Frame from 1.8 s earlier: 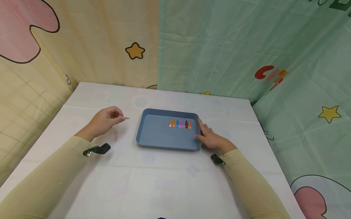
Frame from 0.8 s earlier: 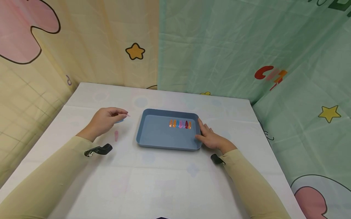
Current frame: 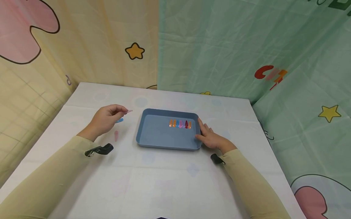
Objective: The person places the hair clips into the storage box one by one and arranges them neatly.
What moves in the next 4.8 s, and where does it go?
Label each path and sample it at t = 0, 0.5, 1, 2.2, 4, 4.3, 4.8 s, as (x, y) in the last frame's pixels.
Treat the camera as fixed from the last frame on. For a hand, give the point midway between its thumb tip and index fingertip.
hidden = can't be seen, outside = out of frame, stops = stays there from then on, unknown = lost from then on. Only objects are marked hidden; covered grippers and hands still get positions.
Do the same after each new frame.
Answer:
pink hair clip: (129, 111) (130, 110) (133, 111) (152, 112) (168, 122) stops
left hand: (124, 113) (125, 111) (128, 113) (150, 115) (167, 122) stops

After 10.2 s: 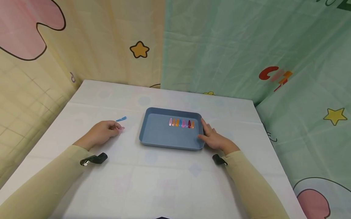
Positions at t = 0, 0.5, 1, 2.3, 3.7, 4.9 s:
pink hair clip: (121, 129) (119, 116) (127, 112) (143, 110) (164, 114) (165, 116)
left hand: (118, 131) (118, 117) (125, 112) (142, 110) (163, 112) (165, 114)

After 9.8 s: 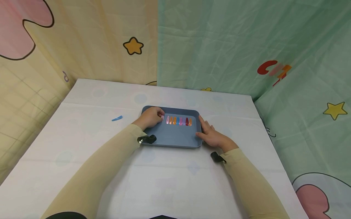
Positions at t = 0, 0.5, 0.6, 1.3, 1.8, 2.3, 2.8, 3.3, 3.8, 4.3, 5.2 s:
left hand: (162, 117) (161, 118) (161, 118) (161, 118) (162, 118) (163, 114) (144, 105) (109, 111) (115, 117) (115, 119) (115, 115)

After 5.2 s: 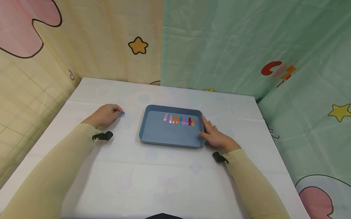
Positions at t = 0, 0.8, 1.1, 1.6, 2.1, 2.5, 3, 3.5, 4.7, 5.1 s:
blue hair clip: (122, 113) (123, 108) (123, 108) (123, 108) (123, 108) (123, 107) (124, 103) (129, 102) (139, 107) (141, 108)
left hand: (119, 113) (122, 108) (122, 108) (121, 106) (121, 107) (121, 107) (122, 106) (127, 105) (136, 108) (138, 109)

